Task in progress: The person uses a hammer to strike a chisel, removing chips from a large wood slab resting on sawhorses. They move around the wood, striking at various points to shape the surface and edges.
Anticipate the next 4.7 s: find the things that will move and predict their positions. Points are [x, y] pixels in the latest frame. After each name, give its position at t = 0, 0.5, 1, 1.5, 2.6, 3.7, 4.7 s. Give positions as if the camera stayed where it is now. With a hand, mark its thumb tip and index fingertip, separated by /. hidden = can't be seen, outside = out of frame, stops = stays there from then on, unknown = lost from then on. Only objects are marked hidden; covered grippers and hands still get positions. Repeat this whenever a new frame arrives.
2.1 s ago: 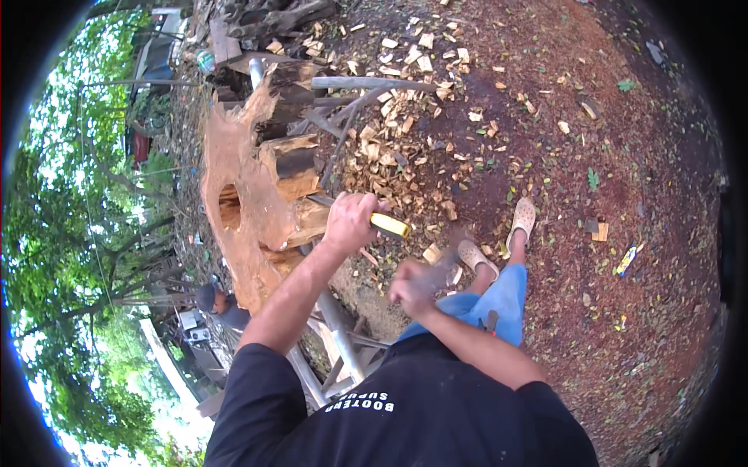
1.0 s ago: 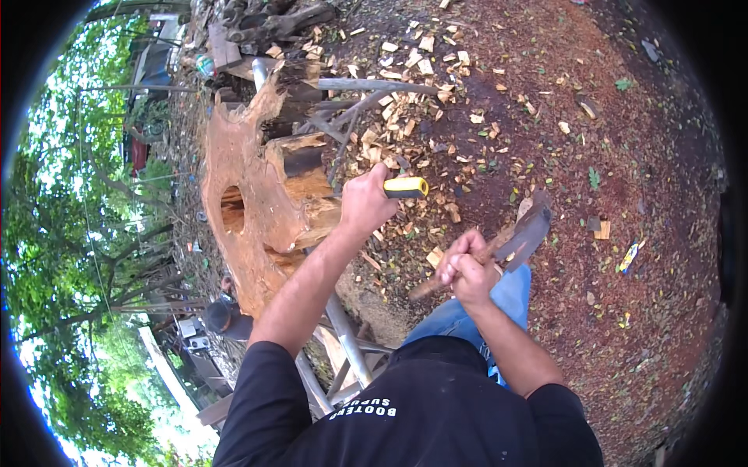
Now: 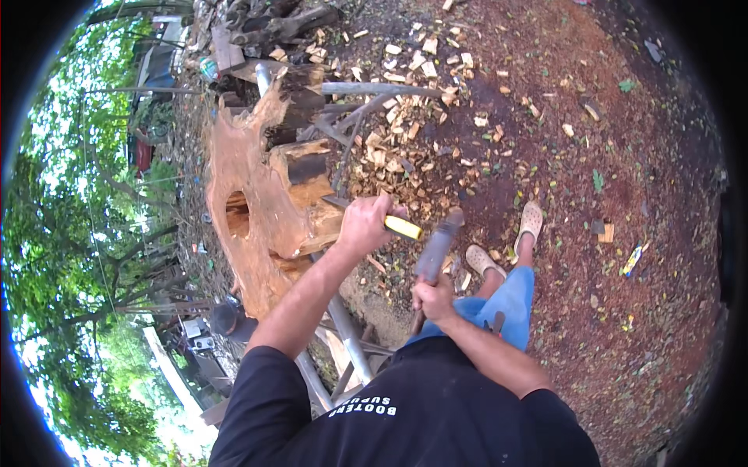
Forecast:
chisel with yellow and black handle: [385, 221] [384, 226] [386, 232] [395, 200] [394, 161] [405, 163] [400, 166]
claw hammer with wooden handle: [430, 269] [457, 293] [416, 269] [518, 262] [566, 152] [565, 180] [494, 162]
left hand: [404, 208]/[387, 209] [402, 213]/[385, 214] [396, 222]/[380, 222] [427, 189]/[400, 184] [416, 153]/[387, 152] [419, 164]/[397, 156] [405, 168]/[393, 158]
right hand: [416, 282]/[420, 279] [416, 282]/[420, 278] [401, 279]/[406, 278] [509, 253]/[514, 254] [550, 158]/[556, 159] [544, 172]/[548, 173] [482, 174]/[482, 169]

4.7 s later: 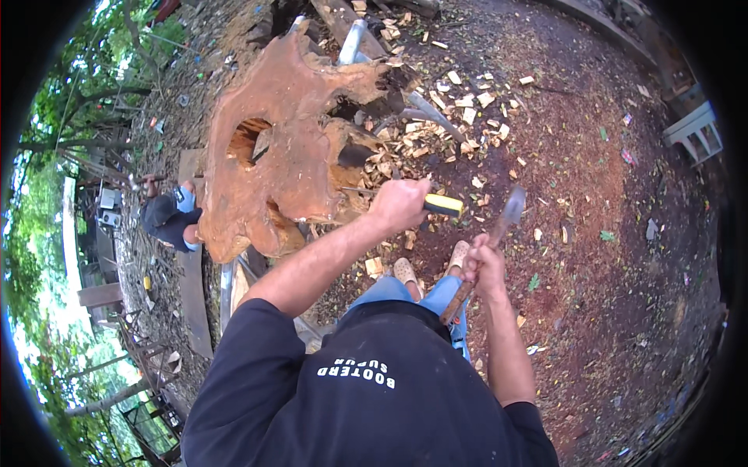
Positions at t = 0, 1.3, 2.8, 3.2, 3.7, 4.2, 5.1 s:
chisel with yellow and black handle: [422, 201] [427, 214] [418, 163] [413, 156] [414, 158] [415, 163] [429, 258]
claw hammer with wooden handle: [487, 245] [467, 273] [497, 170] [488, 155] [503, 149] [475, 198] [522, 224]
left hand: [424, 205]/[421, 193] [419, 214]/[416, 202] [416, 166]/[410, 159] [413, 158]/[405, 154] [412, 162]/[406, 155] [416, 169]/[408, 160] [435, 248]/[422, 245]
right hand: [474, 247]/[476, 244] [444, 271]/[447, 269] [488, 180]/[489, 181] [479, 164]/[481, 164] [480, 165]/[481, 162] [469, 206]/[469, 205] [507, 228]/[507, 226]

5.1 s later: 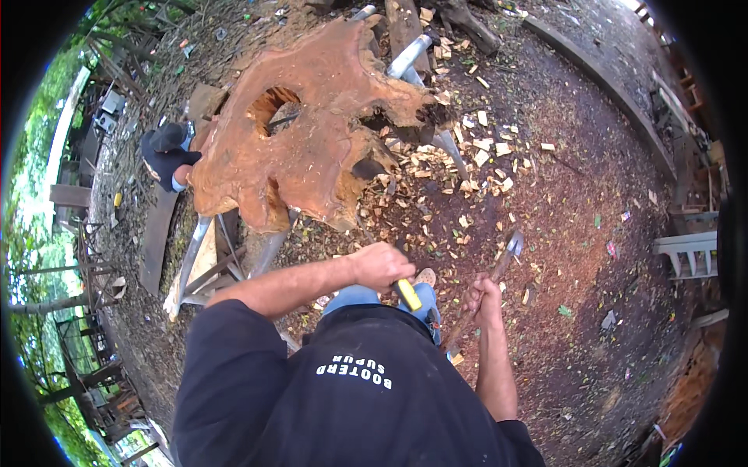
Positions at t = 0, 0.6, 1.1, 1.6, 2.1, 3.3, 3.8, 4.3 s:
chisel with yellow and black handle: [401, 284] [311, 142] [305, 161] [310, 158] [333, 161] [335, 147] [345, 151] [349, 154]
claw hammer with wooden handle: [492, 280] [503, 278] [499, 272] [479, 279] [449, 271] [340, 168] [345, 178] [359, 183]
left hand: [409, 276]/[399, 269] [331, 138]/[312, 129] [330, 148]/[294, 149] [334, 143]/[307, 150] [356, 162]/[346, 161] [356, 139]/[354, 143] [365, 143]/[362, 146] [367, 149]/[360, 155]
right hand: [478, 279]/[478, 277] [493, 279]/[495, 273] [487, 275]/[489, 267] [464, 287]/[468, 278] [440, 288]/[441, 273] [328, 166]/[360, 159] [339, 170]/[362, 159] [345, 178]/[377, 165]

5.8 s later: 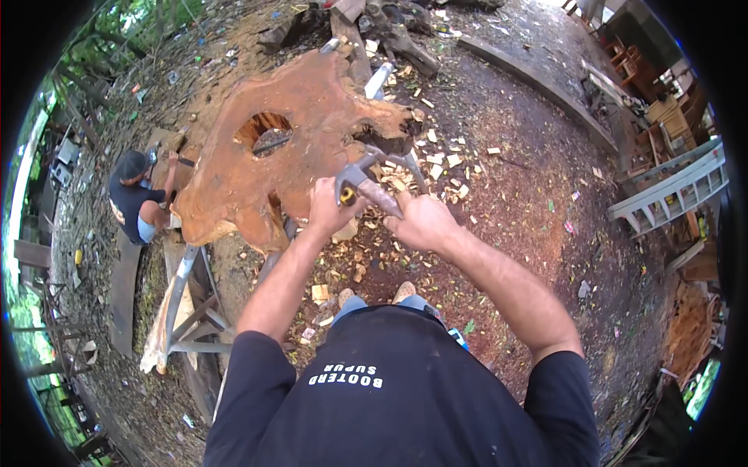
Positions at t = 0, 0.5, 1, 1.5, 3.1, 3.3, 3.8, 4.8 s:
chisel with yellow and black handle: [347, 198] [332, 155] [339, 160] [315, 169] [353, 175] [352, 180] [343, 179] [335, 155]
claw hammer with wooden handle: [392, 205] [468, 238] [464, 265] [457, 262] [421, 197] [415, 197] [418, 184] [452, 225]
left hand: [370, 194]/[351, 180] [350, 134]/[344, 146] [364, 153]/[349, 162] [333, 145]/[327, 155] [379, 176]/[369, 173] [375, 181]/[367, 182] [374, 183]/[360, 185] [363, 148]/[351, 155]
right hand: [395, 214]/[409, 205] [458, 235]/[465, 244] [454, 261]/[458, 269] [449, 260]/[454, 267] [429, 216]/[440, 207] [415, 212]/[430, 202] [412, 208]/[431, 194] [445, 231]/[453, 230]

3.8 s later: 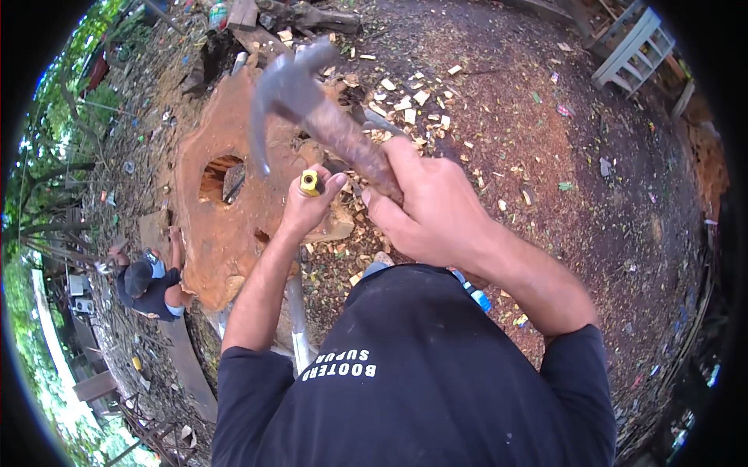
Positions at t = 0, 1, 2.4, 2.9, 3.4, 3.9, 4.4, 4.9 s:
chisel with yellow and black handle: [311, 187] [288, 172] [286, 149] [292, 148] [297, 156] [305, 148] [289, 126] [298, 134]
claw hammer with wooden handle: [372, 166] [438, 181] [276, 106] [272, 83] [282, 124] [389, 163] [432, 178] [388, 93]
left hand: [342, 173]/[331, 182] [309, 150]/[303, 161] [306, 134]/[302, 142] [316, 135]/[305, 140] [320, 140]/[313, 146] [330, 132]/[328, 128] [314, 109]/[313, 114] [318, 134]/[321, 129]
right hand: [378, 195]/[392, 168] [431, 192]/[442, 185] [281, 155]/[298, 112] [265, 135]/[286, 108] [290, 159]/[310, 132] [387, 175]/[402, 163] [422, 186]/[438, 178] [371, 125]/[393, 111]

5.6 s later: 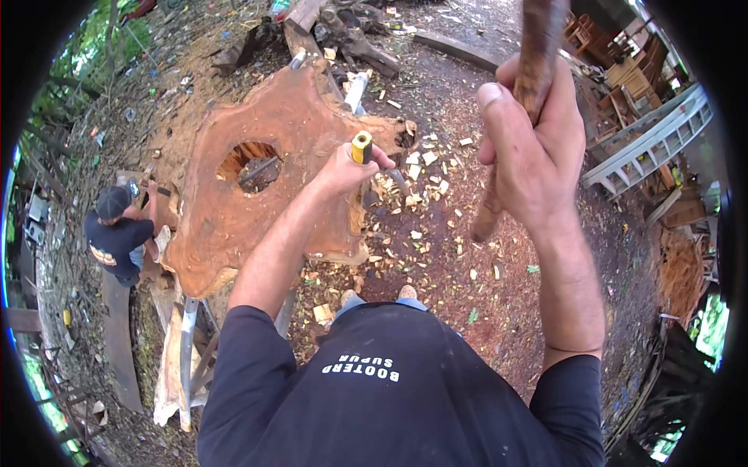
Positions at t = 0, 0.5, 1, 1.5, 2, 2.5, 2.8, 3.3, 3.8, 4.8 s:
chisel with yellow and black handle: [362, 156] [356, 164] [355, 168] [349, 171] [348, 172] [340, 172] [417, 249] [351, 127] [341, 127] [356, 129]
claw hammer with wooden handle: [531, 88] [483, 98] [434, 138] [412, 153] [415, 165] [404, 202] [475, 234] [495, 277] [513, 216] [392, 136]
left hand: [376, 164]/[385, 160] [370, 171]/[380, 166] [369, 172]/[378, 168] [365, 174]/[374, 166] [364, 175]/[371, 168] [369, 180]/[366, 175] [416, 252]/[426, 244] [376, 119]/[372, 119] [366, 117]/[362, 125] [372, 123]/[370, 128]
right hand: [475, 94]/[492, 92] [448, 130]/[464, 120] [431, 161]/[443, 143] [415, 175]/[432, 159] [420, 184]/[429, 165] [409, 215]/[415, 202] [467, 240]/[467, 236] [488, 276]/[487, 274] [499, 222]/[501, 211] [396, 131]/[406, 116]

